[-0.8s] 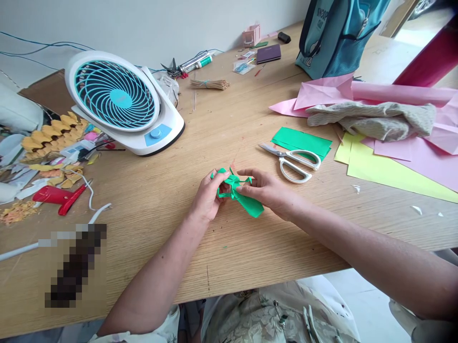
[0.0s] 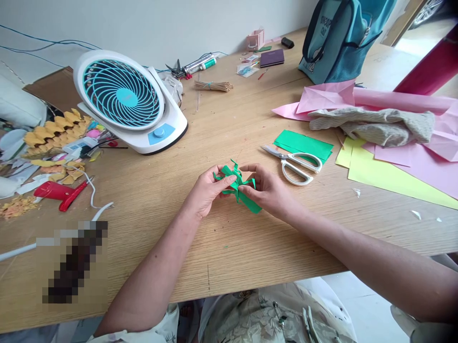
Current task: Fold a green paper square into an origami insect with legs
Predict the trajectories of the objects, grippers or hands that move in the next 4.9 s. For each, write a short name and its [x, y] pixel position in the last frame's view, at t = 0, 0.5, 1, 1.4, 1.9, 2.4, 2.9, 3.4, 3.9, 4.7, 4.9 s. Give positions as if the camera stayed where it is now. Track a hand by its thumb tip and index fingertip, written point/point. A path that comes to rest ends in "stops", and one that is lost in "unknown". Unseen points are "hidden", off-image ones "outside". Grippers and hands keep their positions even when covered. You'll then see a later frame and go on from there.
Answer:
green origami insect: [238, 187] [238, 184] [239, 183] [240, 181] [240, 182] [242, 182] [248, 191] [249, 193] [247, 196] [237, 194] [232, 198]
left hand: [240, 176]/[232, 174] [241, 177]/[230, 166] [242, 177]/[228, 162] [246, 181]/[231, 162] [246, 183]/[234, 170] [247, 181]/[236, 168] [239, 189]/[247, 184] [241, 193]/[247, 192] [241, 194]/[243, 196] [235, 196]/[239, 184] [231, 197]/[234, 191]
right hand: [238, 187]/[239, 171] [238, 185]/[244, 176] [238, 181]/[246, 179] [241, 181]/[248, 180] [240, 179]/[245, 181] [241, 177]/[247, 180] [247, 186]/[248, 172] [249, 186]/[251, 182] [250, 187]/[251, 192] [253, 189]/[246, 191] [249, 192]/[238, 193]

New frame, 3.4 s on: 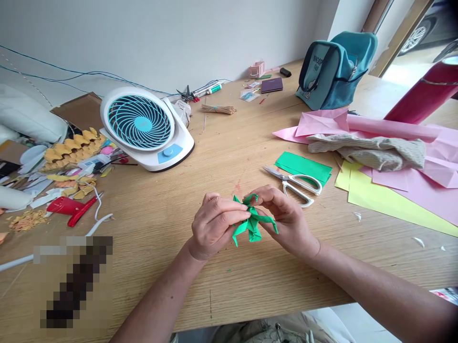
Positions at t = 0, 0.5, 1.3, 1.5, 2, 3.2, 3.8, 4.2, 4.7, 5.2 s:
green origami insect: [253, 218] [251, 222] [241, 219] [237, 223] [240, 224] [239, 210] [237, 211] [235, 210] [241, 212] [239, 214]
left hand: [245, 218]/[251, 217] [245, 219]/[248, 221] [239, 222]/[244, 210] [235, 223]/[239, 216] [240, 223]/[243, 215] [242, 214]/[241, 208] [239, 204]/[240, 203] [233, 199]/[234, 195] [242, 206]/[241, 202] [239, 204]/[240, 201]
right hand: [252, 212]/[255, 208] [254, 212]/[255, 218] [256, 214]/[250, 217] [253, 217]/[243, 219] [252, 219]/[247, 220] [250, 213]/[247, 214] [242, 205]/[244, 202] [237, 217]/[238, 202] [234, 225]/[239, 205] [235, 220]/[238, 202]

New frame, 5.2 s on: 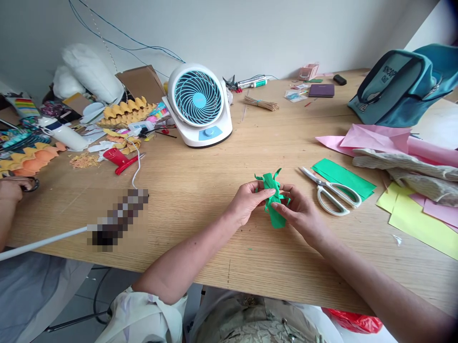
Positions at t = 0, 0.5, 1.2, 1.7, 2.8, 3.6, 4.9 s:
green origami insect: [274, 199] [272, 202] [275, 203] [271, 200] [271, 201] [276, 203] [285, 195]
left hand: [279, 190]/[276, 189] [279, 194]/[279, 193] [283, 198]/[279, 196] [279, 192]/[276, 192] [279, 193]/[278, 192] [282, 198]/[278, 197] [285, 211]/[274, 181]
right hand: [273, 203]/[273, 189] [274, 200]/[276, 199] [278, 196]/[280, 199] [278, 199]/[278, 196] [277, 204]/[278, 197] [276, 204]/[281, 200] [288, 187]/[292, 197]

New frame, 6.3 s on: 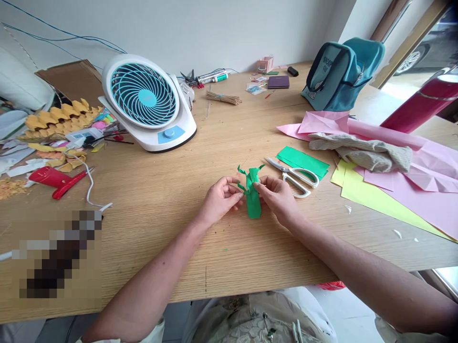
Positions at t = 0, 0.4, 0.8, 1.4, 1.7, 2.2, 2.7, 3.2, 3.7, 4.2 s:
green origami insect: [253, 191] [250, 194] [253, 192] [251, 194] [250, 195] [249, 198] [249, 202] [249, 200] [251, 198] [253, 197]
left hand: [244, 194]/[240, 184] [236, 185]/[238, 183] [247, 196]/[242, 197] [241, 194]/[245, 197] [240, 192]/[240, 193] [234, 193]/[242, 197] [237, 205]/[241, 205] [241, 204]/[241, 203] [238, 200]/[241, 202] [247, 205]/[242, 202]
right hand: [251, 181]/[255, 189] [247, 184]/[252, 191] [251, 182]/[256, 190] [248, 184]/[255, 193] [247, 184]/[253, 193] [246, 188]/[251, 196] [244, 193]/[249, 198] [245, 190]/[250, 197] [246, 188]/[253, 195] [248, 185]/[255, 194]

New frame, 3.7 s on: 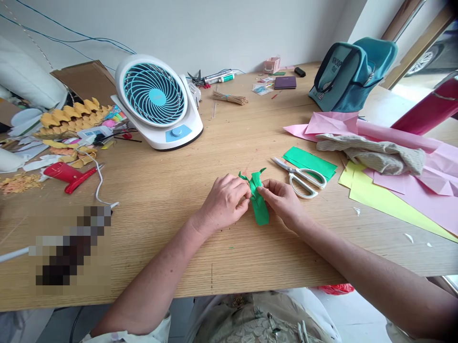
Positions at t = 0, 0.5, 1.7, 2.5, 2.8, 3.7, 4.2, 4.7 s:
left hand: [245, 199]/[248, 200] [254, 204]/[249, 200] [245, 208]/[246, 205] [263, 193]/[257, 193] [259, 190]/[252, 189] [254, 186]/[249, 187] [251, 181]/[248, 193] [255, 187]/[251, 194]
right hand: [253, 187]/[259, 194] [256, 184]/[262, 193] [250, 194]/[255, 199] [262, 179]/[265, 188] [260, 182]/[262, 190] stops

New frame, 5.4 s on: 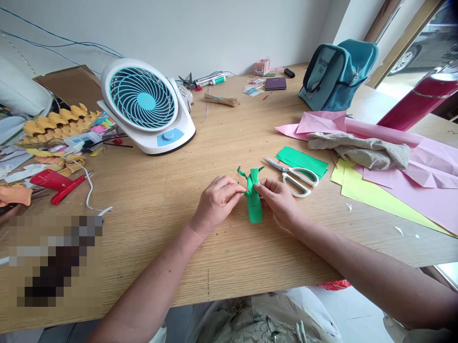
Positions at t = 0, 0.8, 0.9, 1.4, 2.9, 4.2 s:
left hand: [242, 192]/[248, 194] [243, 190]/[246, 193] [243, 189]/[246, 192] [243, 188]/[249, 194] [245, 191]/[247, 187] [243, 182]/[244, 186]

